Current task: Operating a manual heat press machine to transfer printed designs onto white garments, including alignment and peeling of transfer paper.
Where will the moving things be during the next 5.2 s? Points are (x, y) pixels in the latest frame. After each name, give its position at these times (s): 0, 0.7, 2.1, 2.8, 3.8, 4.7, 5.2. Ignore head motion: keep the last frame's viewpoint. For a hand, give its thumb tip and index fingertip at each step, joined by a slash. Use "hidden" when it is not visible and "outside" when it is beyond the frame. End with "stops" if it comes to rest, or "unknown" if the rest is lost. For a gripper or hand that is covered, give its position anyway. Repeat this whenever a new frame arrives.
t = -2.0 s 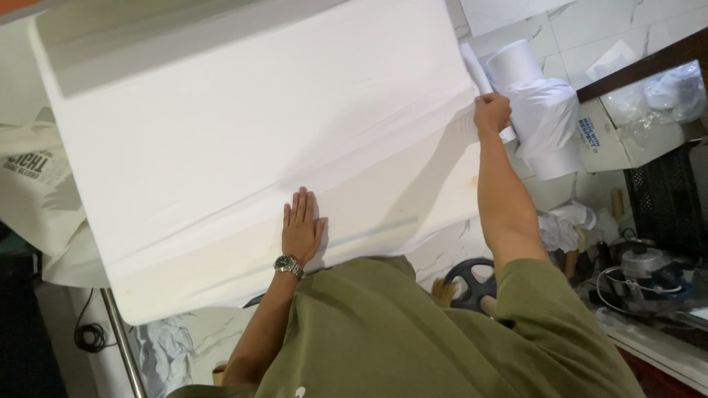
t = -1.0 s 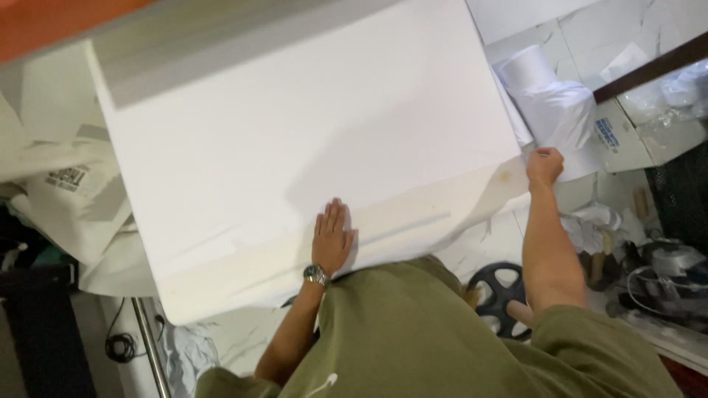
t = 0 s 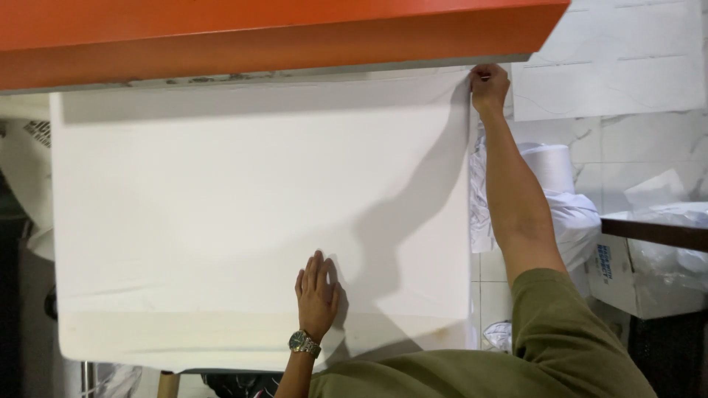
white fabric piece: (263, 193) (260, 219) (391, 220) stops
left hand: (334, 283)/(328, 259) (167, 319)/(146, 305) outside outside outside outside unknown
right hand: (477, 76)/(470, 72) (260, 169)/(251, 163) outside outside outside outside unknown

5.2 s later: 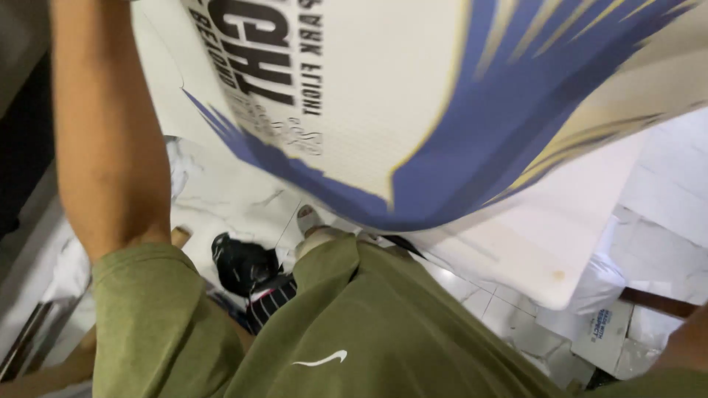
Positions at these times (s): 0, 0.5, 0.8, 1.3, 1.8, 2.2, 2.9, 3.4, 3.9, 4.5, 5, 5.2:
transfer paper with blue and yellow wing print: (293, 176) (394, 168) (457, 163) (443, 132) (420, 93) (410, 88) (420, 87) (417, 76) (409, 96) (406, 106) (395, 113) (396, 114)

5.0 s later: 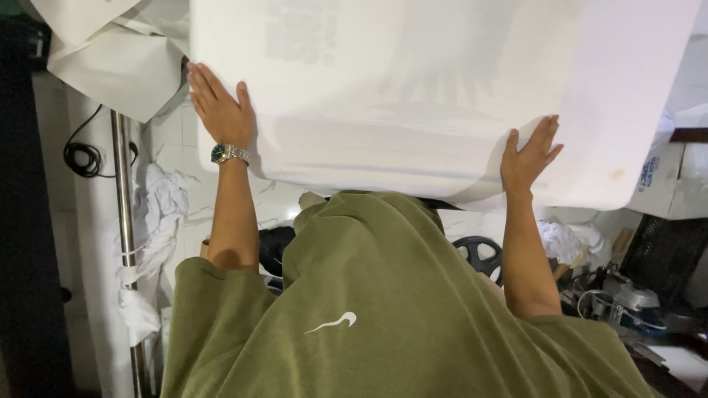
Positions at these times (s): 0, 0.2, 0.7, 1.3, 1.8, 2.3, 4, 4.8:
transfer paper with blue and yellow wing print: (382, 55) (385, 54) (388, 65) (391, 45) (394, 13) outside hidden hidden
white padded sliding heat press tray: (431, 83) (431, 83) (431, 83) (431, 83) (431, 83) (431, 83) outside outside
left hand: (239, 81)/(198, 65) (243, 82)/(201, 63) (239, 84)/(198, 69) (244, 84)/(206, 53) (256, 98)/(212, 52) (251, 72)/(212, 34) unknown
right hand: (517, 132)/(549, 118) (522, 135)/(555, 120) (544, 150)/(550, 133) (539, 142)/(550, 136) (532, 143)/(545, 132) (566, 159)/(577, 151) outside outside

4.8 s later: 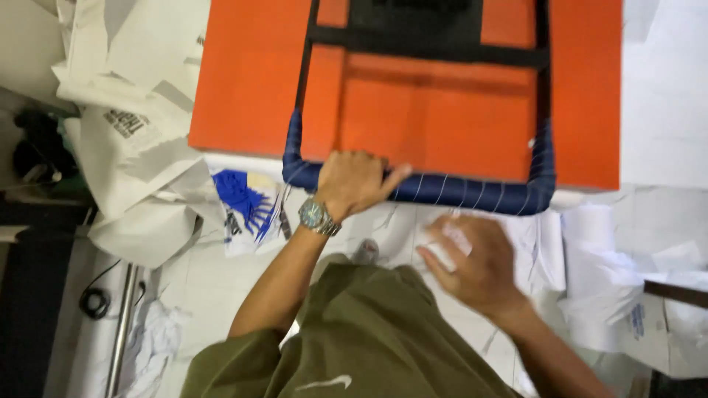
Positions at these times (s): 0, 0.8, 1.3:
orange heat press lid with lever handle: (409, 77) (420, 38) (411, 66)
left hand: (412, 168)/(369, 186) (392, 217)/(374, 184) (393, 207)/(370, 183)
right hand: (417, 242)/(424, 222) (420, 204)/(420, 186) (406, 199)/(414, 184)

